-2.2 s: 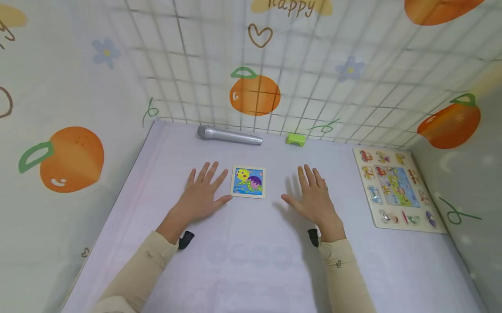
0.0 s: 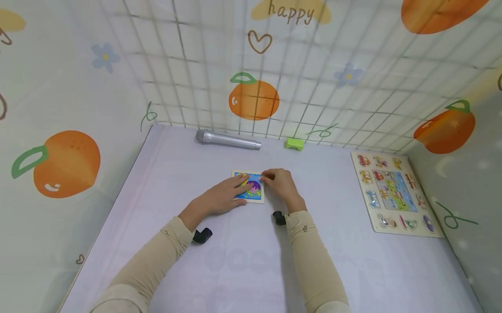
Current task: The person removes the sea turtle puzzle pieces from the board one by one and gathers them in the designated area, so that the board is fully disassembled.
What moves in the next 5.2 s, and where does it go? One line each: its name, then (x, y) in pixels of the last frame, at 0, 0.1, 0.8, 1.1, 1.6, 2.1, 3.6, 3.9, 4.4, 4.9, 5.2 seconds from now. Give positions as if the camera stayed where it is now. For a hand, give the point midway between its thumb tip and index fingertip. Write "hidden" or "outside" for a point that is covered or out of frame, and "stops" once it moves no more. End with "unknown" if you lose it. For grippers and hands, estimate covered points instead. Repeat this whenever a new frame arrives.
blue corner puzzle piece: (256, 177) (256, 177) (256, 177) (256, 177) (256, 177) (257, 178) (257, 176) (267, 175) (291, 171) (308, 168) (313, 166)
right hand: (259, 176) (259, 176) (258, 177) (258, 177) (258, 177) (259, 176) (260, 175) (269, 173) (294, 168) (310, 165) (315, 164)

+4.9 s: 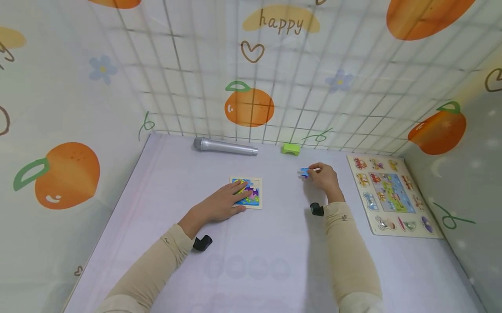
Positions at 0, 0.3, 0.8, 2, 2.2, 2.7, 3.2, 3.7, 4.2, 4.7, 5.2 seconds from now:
right hand: (307, 169) (311, 168) (315, 169) (315, 173) (315, 174) (314, 174) (306, 170) (275, 172) (254, 181) (251, 186) (250, 185)

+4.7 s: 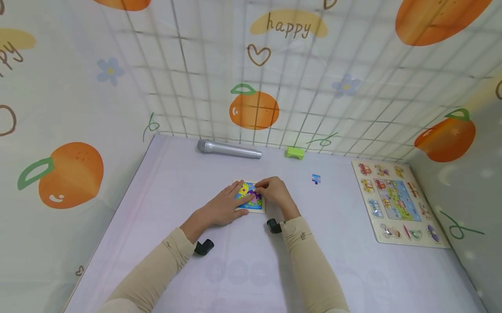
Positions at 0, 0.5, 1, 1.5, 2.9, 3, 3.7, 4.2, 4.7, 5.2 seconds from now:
blue and yellow edge puzzle piece: (250, 187) (250, 187) (251, 187) (249, 185) (287, 176) (291, 176) (302, 176) stops
right hand: (254, 189) (254, 188) (254, 187) (253, 185) (292, 176) (296, 176) (308, 176) (309, 177) (311, 178) (304, 177)

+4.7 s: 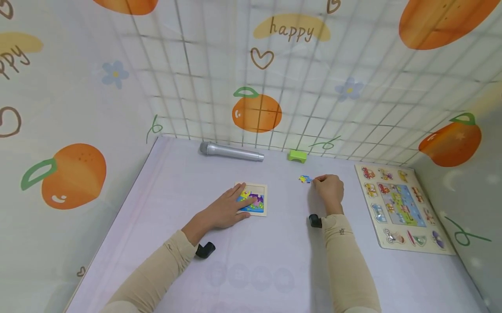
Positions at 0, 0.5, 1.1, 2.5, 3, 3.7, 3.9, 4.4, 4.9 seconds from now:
right hand: (313, 181) (306, 180) (288, 180) (246, 186) (245, 186) (245, 186) (245, 185) (243, 186) (248, 183)

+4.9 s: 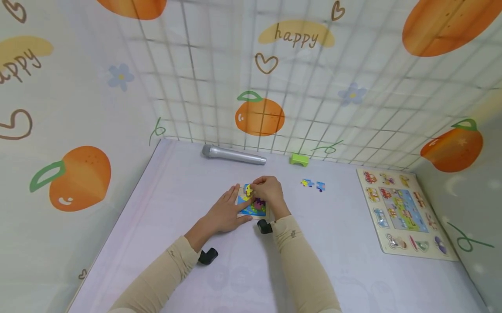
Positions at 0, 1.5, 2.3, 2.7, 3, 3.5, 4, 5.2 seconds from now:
yellow turtle-head corner puzzle piece: (248, 189) (292, 182) stops
right hand: (251, 186) (295, 181) (294, 180) (295, 181) (295, 179) (285, 181) (270, 192) (263, 200)

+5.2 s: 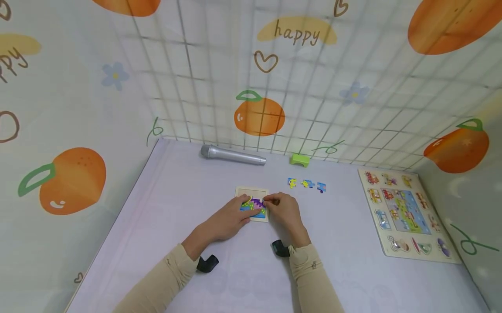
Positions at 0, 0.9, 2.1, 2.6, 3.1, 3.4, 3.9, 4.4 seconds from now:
purple turtle-shell puzzle piece: (260, 203) (261, 203) (260, 203) (260, 201) (272, 199) (282, 198) (302, 198) (313, 199)
right hand: (263, 202) (262, 203) (262, 201) (263, 200) (275, 195) (286, 195) (306, 195) (317, 195)

